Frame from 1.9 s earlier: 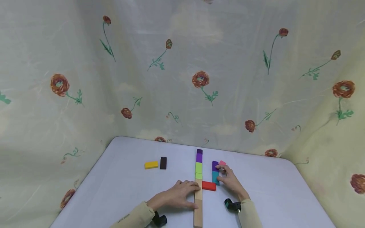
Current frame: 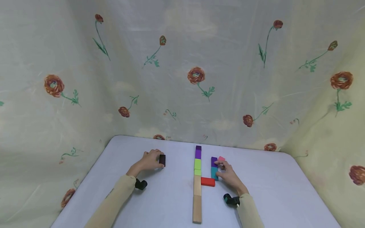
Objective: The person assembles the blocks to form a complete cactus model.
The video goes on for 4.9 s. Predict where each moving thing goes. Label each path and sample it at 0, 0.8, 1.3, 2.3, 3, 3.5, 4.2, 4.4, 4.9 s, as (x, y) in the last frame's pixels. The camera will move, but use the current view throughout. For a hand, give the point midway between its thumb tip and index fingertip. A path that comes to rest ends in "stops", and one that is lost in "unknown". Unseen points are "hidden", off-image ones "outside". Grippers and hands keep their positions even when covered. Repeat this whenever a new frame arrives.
dark brown rectangular block: (162, 160) (164, 162) (164, 161) (166, 162) (169, 164) (178, 165) (188, 166) stops
left hand: (169, 157) (170, 159) (170, 156) (172, 159) (175, 160) (184, 162) (193, 163) stops

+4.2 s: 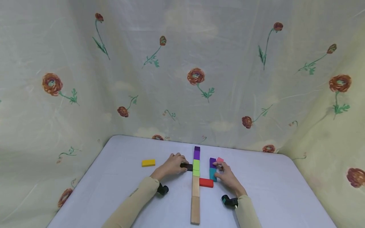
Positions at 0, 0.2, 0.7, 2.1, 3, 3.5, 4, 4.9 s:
yellow rectangular block: (148, 163) (148, 163) (148, 163) (150, 161) (157, 160) (157, 160) (157, 160) (170, 157)
left hand: (191, 164) (192, 164) (192, 162) (157, 161) (162, 157) (162, 156) (163, 156) (175, 153)

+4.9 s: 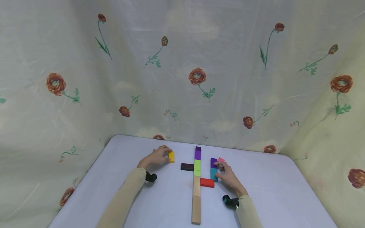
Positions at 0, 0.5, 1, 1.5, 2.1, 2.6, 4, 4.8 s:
yellow rectangular block: (171, 157) (179, 157) stops
left hand: (176, 153) (183, 153) (186, 154) (186, 155) (187, 154) (192, 162) (201, 192) (201, 192)
right hand: (217, 166) (217, 166) (217, 166) (217, 166) (217, 165) (221, 160) (227, 157) (224, 156)

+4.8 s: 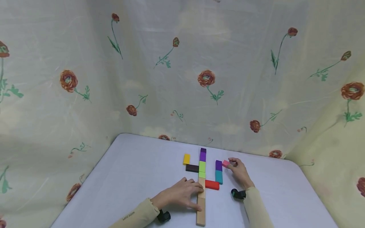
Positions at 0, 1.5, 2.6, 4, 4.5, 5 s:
small pink block: (226, 163) (223, 155) (195, 156) (194, 157) (193, 153) (190, 151)
right hand: (228, 159) (225, 152) (198, 152) (198, 156) (195, 152) (191, 152)

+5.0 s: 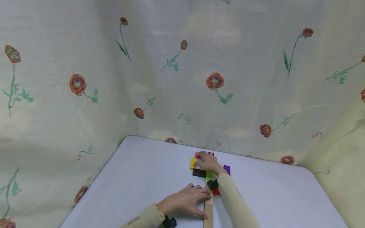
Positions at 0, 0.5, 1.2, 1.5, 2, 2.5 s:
right hand: (198, 156) (196, 157) (196, 158) (196, 158) (197, 156) (203, 149)

